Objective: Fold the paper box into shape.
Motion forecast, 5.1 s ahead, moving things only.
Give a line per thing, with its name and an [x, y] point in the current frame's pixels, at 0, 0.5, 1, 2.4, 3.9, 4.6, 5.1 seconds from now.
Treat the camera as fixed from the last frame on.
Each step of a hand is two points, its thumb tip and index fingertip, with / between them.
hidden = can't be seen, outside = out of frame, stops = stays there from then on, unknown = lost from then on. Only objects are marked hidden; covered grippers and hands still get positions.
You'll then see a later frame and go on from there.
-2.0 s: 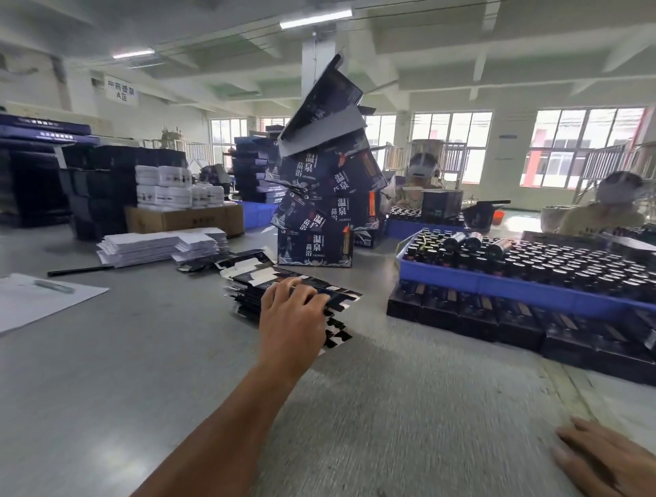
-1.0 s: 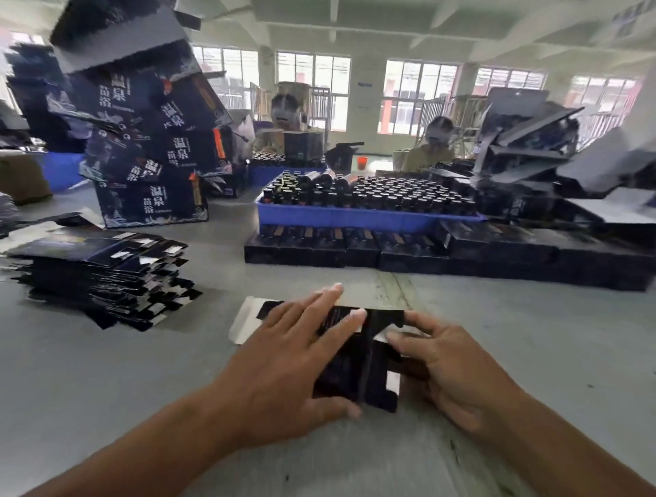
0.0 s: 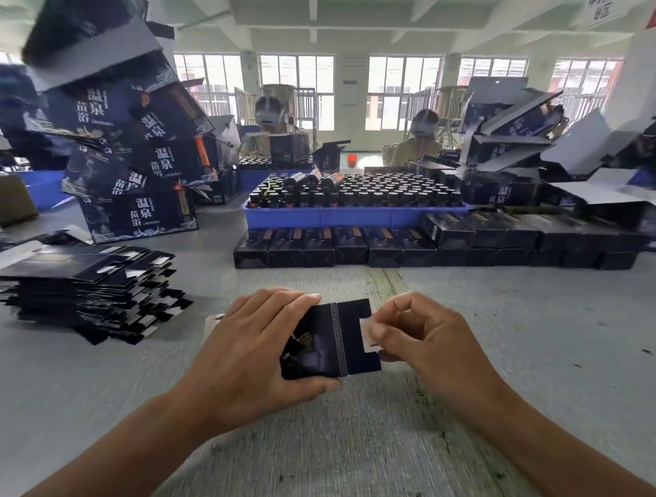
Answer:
dark printed paper box: [313, 340] [325, 340] [323, 331] [316, 325] [319, 323] [331, 328] [334, 328]
left hand: [340, 385]/[314, 300] [342, 381]/[356, 314] [327, 374]/[345, 311] [321, 366]/[336, 316] [322, 365]/[340, 308] [344, 371]/[343, 284] [348, 374]/[346, 285]
right hand: [372, 327]/[372, 323] [363, 337]/[352, 306] [368, 329]/[364, 282] [367, 334]/[349, 305] [364, 327]/[354, 305] [363, 328]/[360, 325] [362, 325]/[361, 326]

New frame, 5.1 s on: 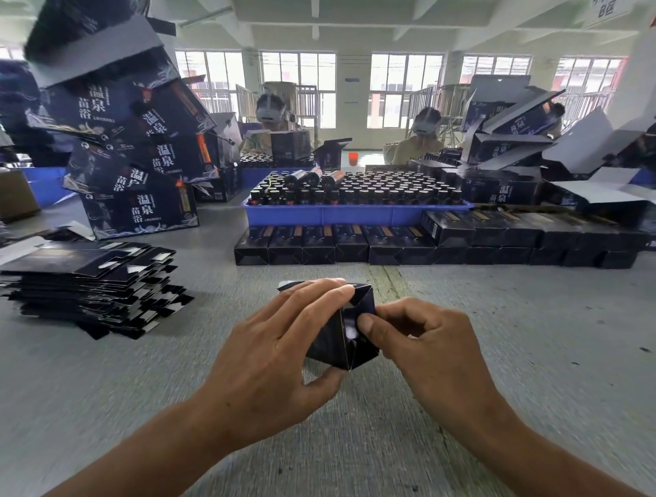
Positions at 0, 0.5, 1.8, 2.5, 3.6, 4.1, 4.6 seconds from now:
dark printed paper box: [333, 324] [328, 323] [338, 305] [341, 323] [339, 329] [341, 336] [342, 338]
left hand: [346, 369]/[346, 281] [343, 371]/[339, 276] [296, 290]/[271, 248] [322, 335]/[323, 289] [324, 327]/[323, 275] [323, 307]/[327, 281] [316, 310]/[332, 283]
right hand: [360, 321]/[360, 321] [366, 318]/[361, 321] [355, 370]/[355, 323] [357, 329]/[361, 295] [375, 314]/[387, 251] [386, 299]/[366, 267] [383, 306]/[370, 282]

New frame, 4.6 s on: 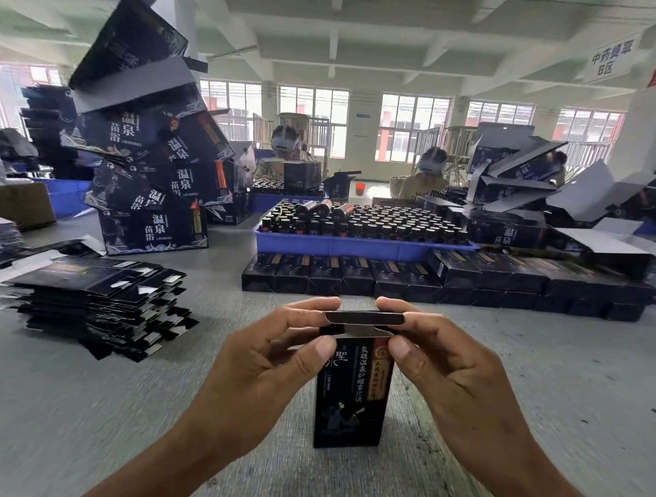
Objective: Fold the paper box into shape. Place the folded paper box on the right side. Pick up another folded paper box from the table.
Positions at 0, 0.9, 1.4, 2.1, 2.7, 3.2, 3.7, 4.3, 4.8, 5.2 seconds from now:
dark printed paper box: [353, 383] [354, 388] [353, 389] [324, 350] [361, 315] [421, 264] stops
dark printed paper box: [84, 275] [84, 275] [84, 275] [84, 275] [84, 275] [84, 275] [84, 275] [84, 275] [84, 275] [2, 267]
left hand: [327, 351]/[344, 325] [327, 340]/[332, 291] [322, 342]/[338, 321] [316, 355]/[289, 281] [320, 353]/[301, 301] [352, 368]/[360, 333] [328, 382]/[351, 349] [248, 324]/[260, 301] [101, 318]/[95, 272] [132, 306]/[135, 282]
right hand: [394, 352]/[383, 327] [407, 343]/[392, 318] [390, 348]/[383, 328] [348, 400]/[360, 328] [368, 341]/[382, 308] [412, 267]/[431, 263] [424, 283]/[439, 265] [381, 380]/[381, 373] [387, 405]/[383, 385] [379, 393]/[380, 375]

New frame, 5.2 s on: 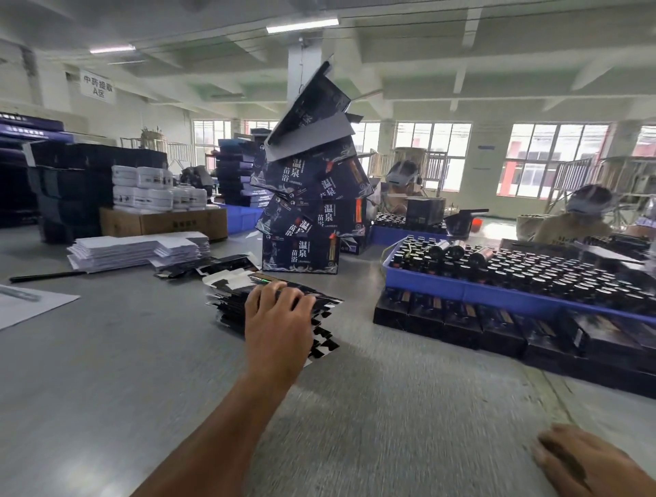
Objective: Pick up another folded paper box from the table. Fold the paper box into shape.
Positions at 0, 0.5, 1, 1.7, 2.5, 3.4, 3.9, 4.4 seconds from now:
dark printed paper box: [279, 290] [449, 399] [458, 442] [452, 428] [462, 424] [461, 422] [453, 409] [463, 416]
left hand: [300, 323]/[306, 303] [527, 458]/[543, 451] outside/[512, 385] outside/[498, 400] outside/[538, 426] [492, 486]/[524, 430] [484, 464]/[512, 413] [505, 472]/[528, 428]
right hand: [540, 485]/[543, 462] [520, 429]/[504, 422] [543, 447]/[522, 434] [564, 451]/[576, 450] [556, 458]/[565, 395] [558, 464]/[557, 421] outside/[530, 407] [541, 481]/[554, 440]

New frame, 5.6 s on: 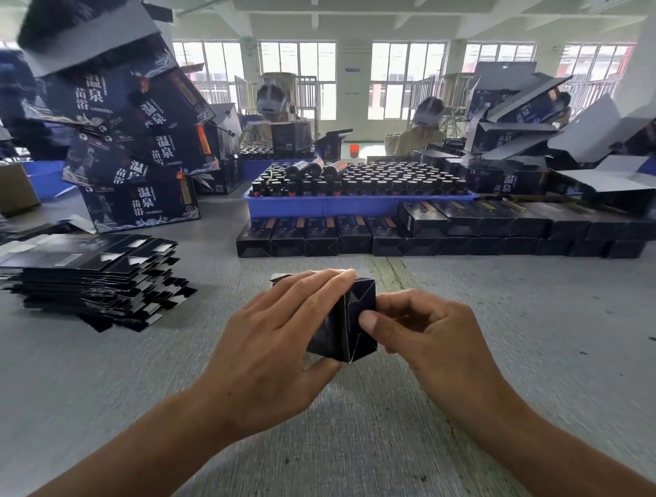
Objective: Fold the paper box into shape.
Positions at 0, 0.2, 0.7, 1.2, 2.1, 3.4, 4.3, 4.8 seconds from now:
dark printed paper box: [333, 316] [335, 318] [333, 318] [333, 317] [323, 310] [349, 321] [349, 328] [349, 329]
left hand: [348, 354]/[345, 269] [349, 358]/[347, 270] [348, 357]/[346, 267] [347, 358]/[345, 267] [343, 356]/[355, 274] [329, 306]/[309, 250] [321, 294]/[332, 275] [318, 291]/[328, 269]
right hand: [362, 320]/[363, 308] [362, 319]/[367, 313] [363, 317]/[367, 308] [370, 315]/[369, 306] [351, 331]/[365, 273] [377, 313]/[388, 259] [395, 291]/[372, 264] [403, 277]/[383, 249]

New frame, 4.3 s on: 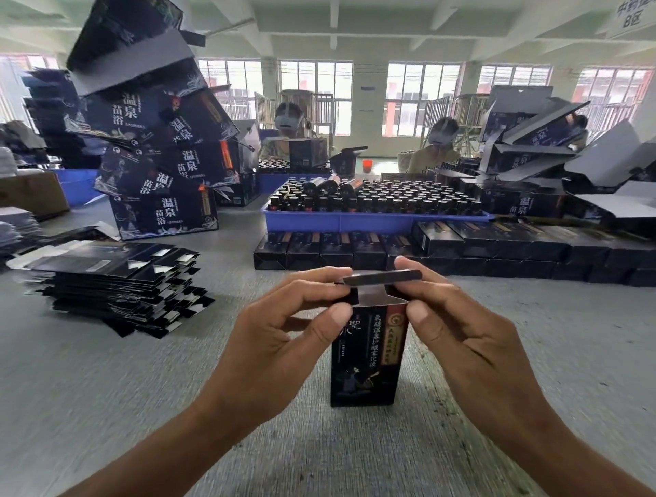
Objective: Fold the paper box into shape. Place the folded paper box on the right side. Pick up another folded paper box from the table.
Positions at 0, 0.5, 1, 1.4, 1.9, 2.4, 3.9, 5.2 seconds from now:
dark printed paper box: [368, 346] [368, 347] [367, 350] [366, 350] [325, 316] [339, 300] [404, 237] [404, 237]
left hand: [343, 312]/[353, 294] [340, 309]/[349, 288] [336, 300]/[351, 270] [340, 314]/[351, 287] [308, 303]/[288, 269] [293, 287]/[277, 266] unknown
right hand: [414, 313]/[392, 285] [423, 299]/[403, 271] [418, 305]/[400, 282] [405, 305]/[395, 287] [346, 387]/[356, 301] [370, 356]/[362, 292] unknown

